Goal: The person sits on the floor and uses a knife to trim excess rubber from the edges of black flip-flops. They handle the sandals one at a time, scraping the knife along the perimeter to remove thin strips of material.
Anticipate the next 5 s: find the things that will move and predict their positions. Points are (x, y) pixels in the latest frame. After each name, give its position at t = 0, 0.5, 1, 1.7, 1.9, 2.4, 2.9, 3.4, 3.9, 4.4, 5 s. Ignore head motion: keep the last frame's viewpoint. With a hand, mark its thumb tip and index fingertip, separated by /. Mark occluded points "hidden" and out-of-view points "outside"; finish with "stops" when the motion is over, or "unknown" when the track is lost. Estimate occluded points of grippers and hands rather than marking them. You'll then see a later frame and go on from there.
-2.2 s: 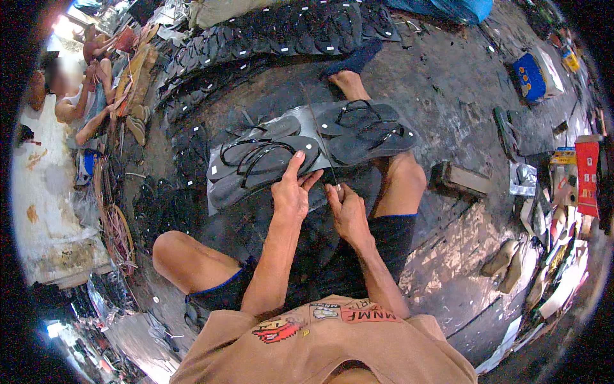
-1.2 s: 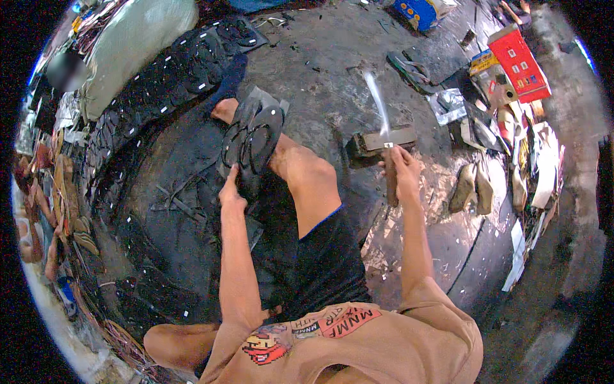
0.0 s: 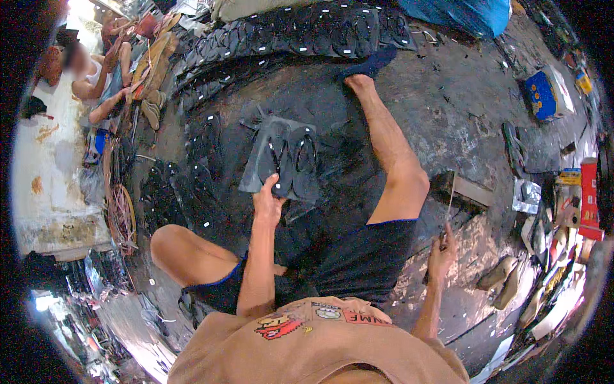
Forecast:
long knife with wooden handle: (448, 213) (352, 50) (363, 144) (299, 181) (298, 172) (304, 179) (265, 126) (305, 96) (274, 241) (219, 208) (263, 94)
black flip-flop with round sticker: (272, 158) (268, 155) (250, 177) (251, 165) (251, 164) (257, 161) (218, 192) (230, 256) (154, 304) (147, 259) (116, 223)
black flip-flop with round sticker: (304, 165) (333, 154) (289, 164) (295, 155) (295, 154) (299, 153) (284, 213) hidden hidden hidden hidden
left hand: (275, 173)/(275, 170) (284, 223)/(269, 197) (276, 187)/(278, 184) (282, 180)/(289, 185) (284, 182)/(290, 186) (284, 181)/(290, 185) (245, 239)/(252, 239) (244, 229)/(241, 200) (198, 237)/(213, 224) (214, 244)/(220, 227) (177, 189)/(185, 172)
right hand: (445, 233)/(458, 222) (324, 149)/(324, 140) (347, 155)/(349, 156) (315, 218)/(330, 220) (316, 202)/(327, 204) (309, 190)/(312, 188) (264, 141)/(272, 149) (265, 171)/(272, 163) (315, 284)/(319, 276) (270, 223)/(277, 217) (281, 176)/(278, 177)

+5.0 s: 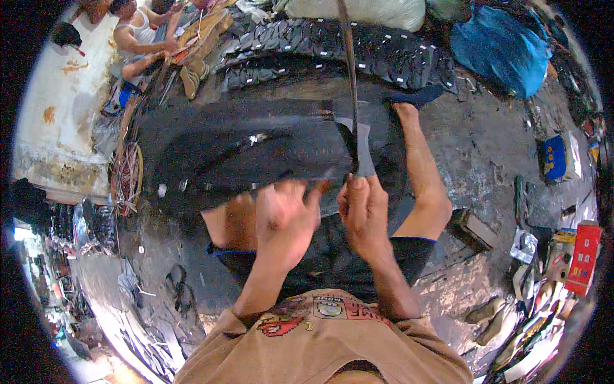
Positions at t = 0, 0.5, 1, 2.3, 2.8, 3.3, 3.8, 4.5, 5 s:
long knife with wooden handle: (353, 96) (330, 186) (287, 201) (336, 118) (324, 258) (278, 206) (311, 159) (350, 240) (289, 210)
black flip-flop with round sticker: (249, 158) (282, 177) (269, 198) (290, 205) (283, 274) (288, 264) (297, 229) (279, 195) (281, 220)
L-shaped rubber offcut strip: (363, 144) (352, 195) (320, 226) hidden (337, 147) stops
left hand: (244, 157)/(259, 143) (295, 180)/(290, 172) (293, 223)/(285, 207) (302, 244)/(290, 229) (255, 211)/(268, 215) (286, 226)/(282, 223) (298, 217)/(299, 209) (308, 221)/(300, 206) (317, 264)/(308, 236)
right hand: (351, 175)/(342, 175) (354, 253)/(364, 249) (331, 258)/(338, 244) (329, 148)/(329, 151) (358, 298)/(354, 293) (334, 241)/(330, 232) (320, 178)/(312, 177) (372, 284)/(376, 277) (339, 236)/(343, 238)

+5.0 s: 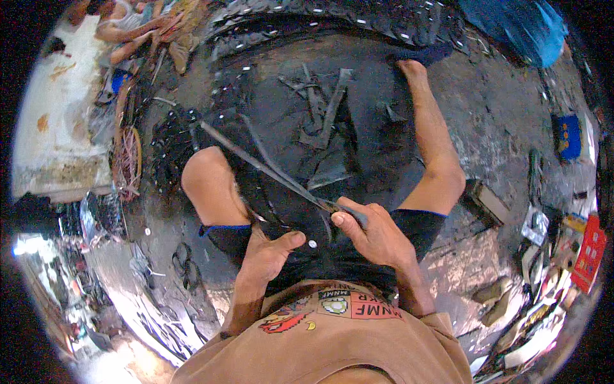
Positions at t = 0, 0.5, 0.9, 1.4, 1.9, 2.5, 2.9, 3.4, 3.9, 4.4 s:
long knife with wooden handle: (283, 180) (528, 182) (422, 167) (387, 199) (322, 224) (336, 224) (313, 218) (270, 140) (348, 64) (351, 228)
black flip-flop with round sticker: hidden hidden (356, 133) (282, 149) (263, 157) (262, 153) (264, 153) (273, 160) (286, 163) (273, 242)
left hand: (314, 241)/(305, 209) (329, 124)/(308, 113) (359, 137)/(350, 125) (294, 174)/(293, 163) (268, 174)/(272, 169) (261, 165)/(269, 171) (265, 169)/(269, 165) (277, 178)/(283, 175) (302, 214)/(292, 186) (263, 182)/(269, 162)
right hand: (340, 209)/(345, 210) (521, 199)/(499, 191) (432, 182)/(395, 186) (387, 213)/(371, 208) (351, 271)/(356, 264) (363, 276)/(366, 268) (346, 266)/(353, 261) (310, 182)/(324, 178) (339, 92)/(336, 99) (359, 248)/(355, 236)

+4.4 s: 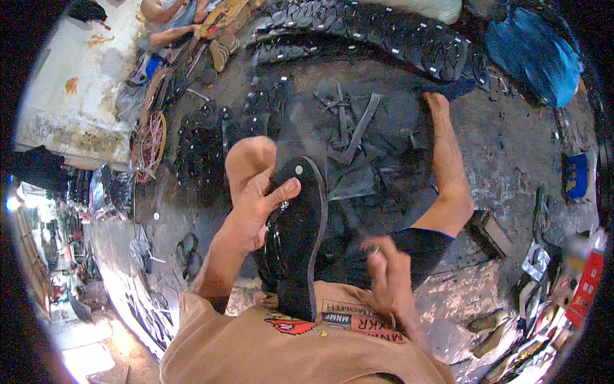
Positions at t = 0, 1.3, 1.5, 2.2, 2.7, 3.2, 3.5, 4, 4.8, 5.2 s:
long knife with wooden handle: (365, 235) (413, 93) (383, 202) (370, 193) (335, 229) (338, 97) (377, 125) (332, 249) (312, 155) (356, 155)
black flip-flop with round sticker: (296, 235) (313, 117) (317, 137) (303, 188) (296, 194) (296, 202) (322, 214) (289, 243) (287, 232) (294, 136)
left hand: (297, 178)/(301, 165) (329, 115)/(323, 104) (328, 128)/(328, 124) (312, 206)/(310, 195) (304, 213)/(305, 204) (306, 228)/(302, 211) (305, 208)/(300, 188) (275, 178)/(290, 176) (298, 188)/(301, 175) (314, 128)/(319, 122)
right hand: (370, 253)/(367, 243) (405, 177)/(400, 149) (393, 250)/(387, 244) (383, 198)/(374, 207) (361, 270)/(363, 269) (336, 145)/(328, 148) (331, 169)/(334, 167) (359, 289)/(362, 286) (350, 173)/(334, 141) (373, 215)/(374, 204)

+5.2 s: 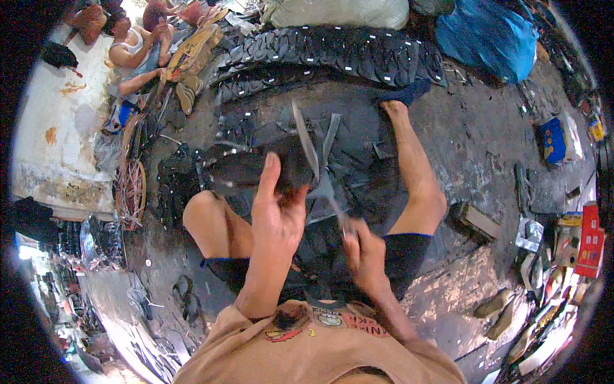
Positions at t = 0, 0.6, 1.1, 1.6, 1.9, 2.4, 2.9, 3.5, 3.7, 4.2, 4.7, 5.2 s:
long knife with wooden handle: (321, 178) (387, 197) (422, 208) (397, 126) (403, 43) (370, 81) (388, 180) (375, 170) (356, 223) (338, 191) (331, 175) (330, 186)
black flip-flop with round sticker: (259, 171) (268, 202) (192, 189) hidden hidden hidden hidden hidden hidden hidden hidden hidden
black flip-flop with rectangular white label: hidden hidden (218, 194) (219, 131) (299, 142) (314, 158) (307, 183) (307, 177) (307, 174) stops
black flip-flop with round sticker: hidden hidden (237, 182) (254, 118) (359, 148) (357, 157) (335, 185) (335, 169) (336, 165) (342, 167) (338, 160) (335, 164)
left hand: (275, 161)/(279, 154) (298, 233)/(278, 205) (214, 199)/(203, 204) (216, 136)/(208, 129) (298, 159)/(289, 132) (320, 210)/(320, 185) (316, 203)/(314, 208) (312, 185)/(315, 192) (312, 178)/(315, 189) (320, 182)/(323, 189) (320, 177)/(324, 185) (313, 178)/(317, 187)
right hand: (346, 231)/(346, 220) (386, 189)/(371, 200) (430, 199)/(417, 204) (373, 158)/(375, 157) (351, 144)/(355, 129) (346, 140)/(346, 146) (367, 191)/(369, 191) (365, 194)/(371, 189) (353, 235)/(359, 229) (343, 217)/(355, 221) (339, 196)/(349, 202) (327, 183)/(326, 179)

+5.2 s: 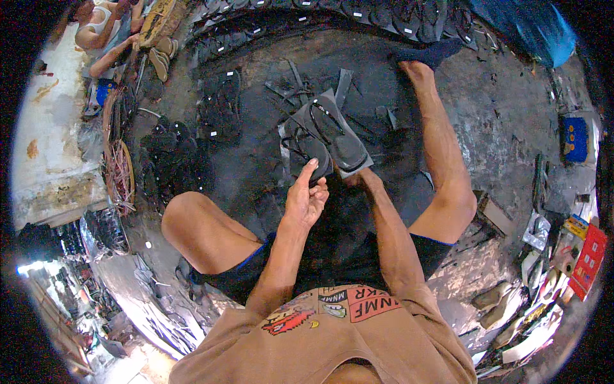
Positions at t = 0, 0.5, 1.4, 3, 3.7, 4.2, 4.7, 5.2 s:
long knife with wooden handle: (331, 158) (249, 71) (339, 117) (378, 90) (271, 226) (315, 244) (270, 179) (340, 127)
black flip-flop with rectangular white label: (305, 152) (271, 155) (282, 281) (235, 150) (260, 216) (251, 208) (263, 216) (287, 220)
black flip-flop with round sticker: (338, 134) (316, 127) hidden hidden hidden (386, 178) stops
left hand: (310, 160)/(315, 168) (269, 181)/(277, 185) (275, 242)/(273, 214) (267, 169)/(272, 159) (290, 255)/(285, 236) (253, 213)/(271, 211) (275, 233)/(277, 215) (307, 266)/(272, 232)
right hand: (327, 156)/(326, 148) (300, 133)/(307, 129) (320, 230)/(335, 197) (369, 207)/(370, 170) (325, 288)/(327, 270) (348, 297)/(354, 288) (323, 232)/(325, 222) (309, 180)/(312, 188)

